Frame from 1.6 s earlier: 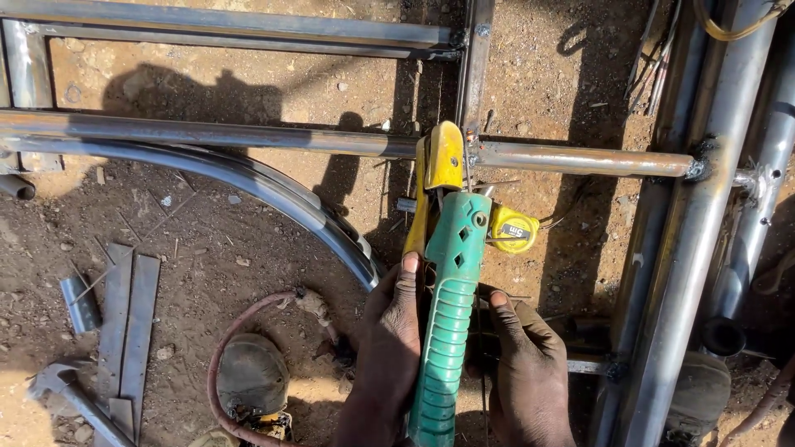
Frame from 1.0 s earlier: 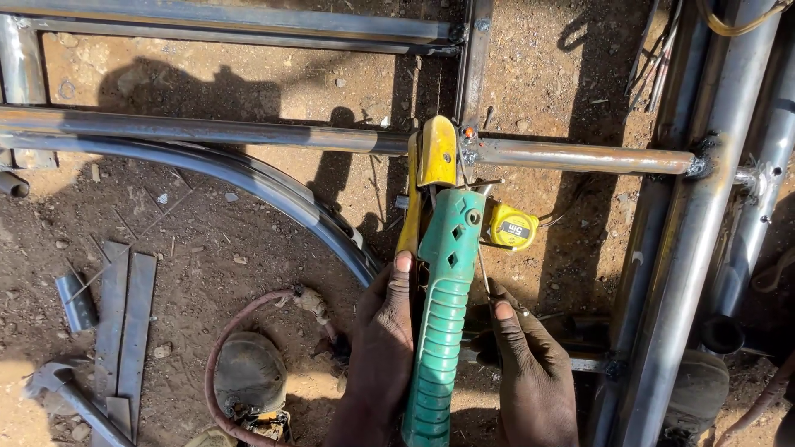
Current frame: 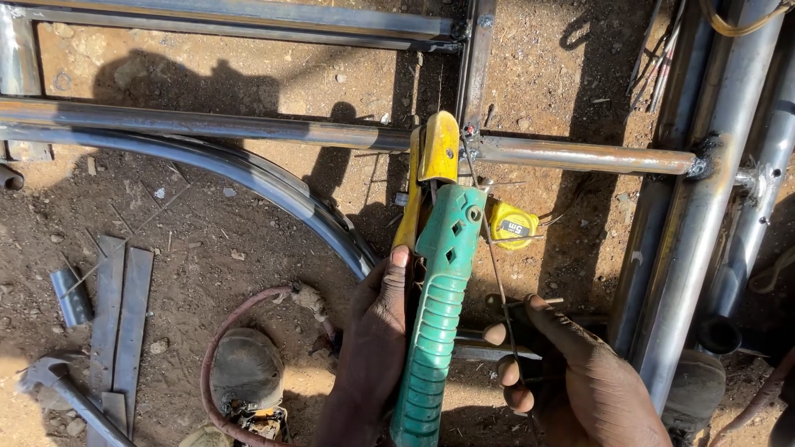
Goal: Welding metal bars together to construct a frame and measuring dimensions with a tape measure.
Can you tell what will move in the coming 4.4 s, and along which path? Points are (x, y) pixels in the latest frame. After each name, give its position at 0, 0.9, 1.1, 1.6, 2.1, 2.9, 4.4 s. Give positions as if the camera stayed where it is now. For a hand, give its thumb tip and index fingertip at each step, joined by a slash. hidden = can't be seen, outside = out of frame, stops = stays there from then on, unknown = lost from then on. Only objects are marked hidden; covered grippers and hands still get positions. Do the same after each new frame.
thin rod with welded cross pieces: (499, 279) (539, 256) (602, 209) (617, 168) (648, 154) (579, 230) (547, 222)
left hand: (402, 254)/(439, 266) (404, 250)/(435, 275) (410, 246)/(440, 271) (404, 246)/(438, 253) (403, 250)/(433, 261) (409, 253)/(441, 275) (401, 256)/(431, 280)
right hand: (533, 294)/(520, 298) (557, 330)/(570, 296) (616, 300)/(620, 267) (621, 335)/(622, 236) (632, 269)/(629, 253) (625, 293)/(623, 255) (583, 279)/(579, 244)

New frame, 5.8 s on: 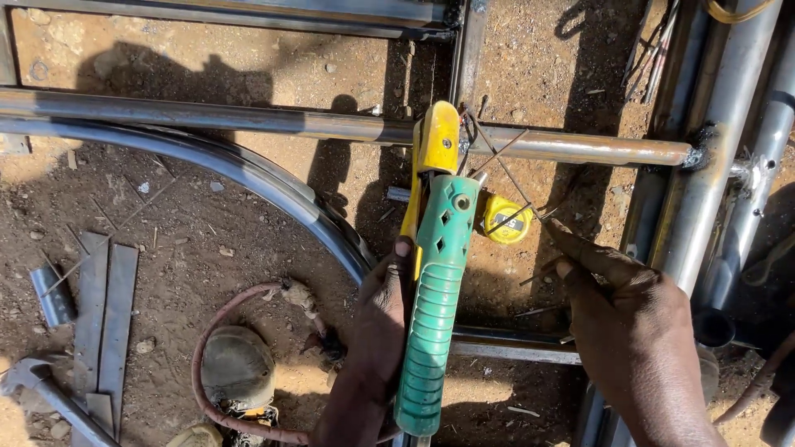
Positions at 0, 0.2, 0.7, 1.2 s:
green and yellow electrode holder: (437, 264) (436, 263) (437, 263) (415, 276)
thin rod with welded cross pieces: (532, 209) (531, 208) (529, 208) (515, 213)
left hand: (413, 297)/(397, 260) (413, 293)/(397, 258) (407, 252)/(430, 253) (396, 311)/(381, 258)
right hand: (565, 267)/(558, 234) (563, 266)/(555, 233) (561, 268)/(553, 230) (541, 281)/(534, 244)

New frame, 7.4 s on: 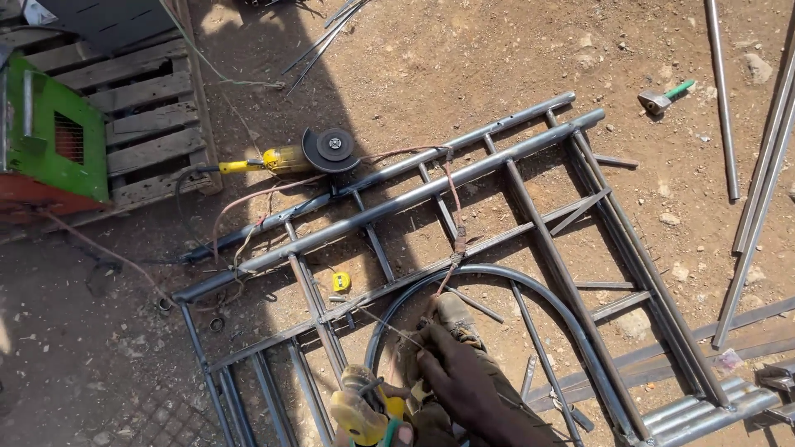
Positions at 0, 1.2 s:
green and yellow electrode holder: (376, 425) (320, 402)
left hand: (399, 424)/(399, 401) (329, 388)/(328, 404)
right hand: (424, 353)/(421, 346) (471, 389)/(477, 382)

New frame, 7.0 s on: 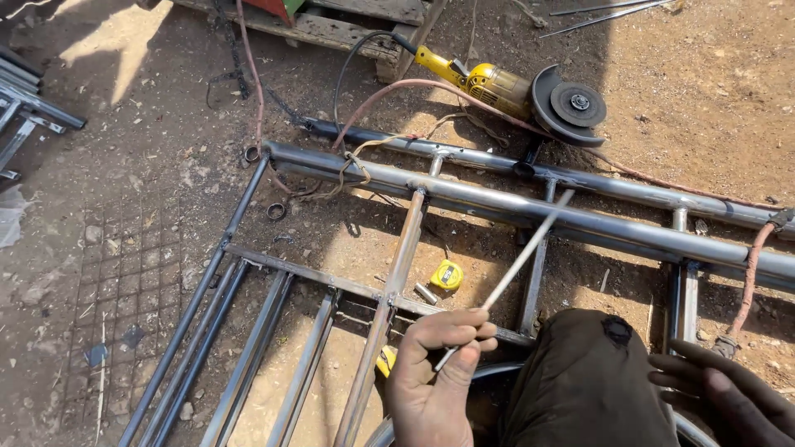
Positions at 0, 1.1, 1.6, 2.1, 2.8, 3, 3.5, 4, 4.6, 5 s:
green and yellow electrode holder: (386, 363) hidden hidden outside outside outside outside outside outside outside
long gray welding electrode: (507, 278) hidden outside outside outside outside outside outside outside outside

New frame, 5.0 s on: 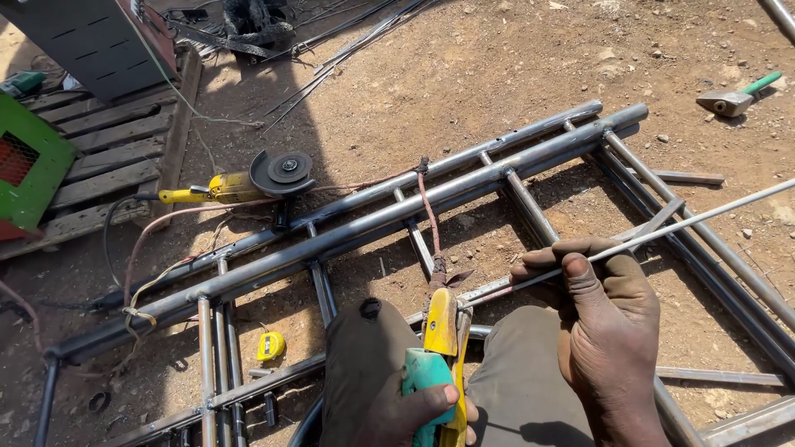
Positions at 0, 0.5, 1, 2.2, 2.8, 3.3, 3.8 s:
green and yellow electrode holder: (432, 376) (436, 382) (425, 390) outside outside stops
long gray welding electrode: (631, 243) (631, 252) (619, 255) (253, 359) stops
yellow tape measure: (271, 345) (271, 345) (271, 345) (271, 345) (271, 345) (270, 350) (235, 408)
left hand: (454, 384)/(475, 404) (456, 388)/(468, 394) (443, 399)/(458, 399) outside (221, 411)/(226, 401) (255, 354)/(256, 353) (220, 422)/(192, 423)
right hand: (572, 256)/(561, 251) (569, 264)/(559, 259) (549, 275)/(538, 263) unknown

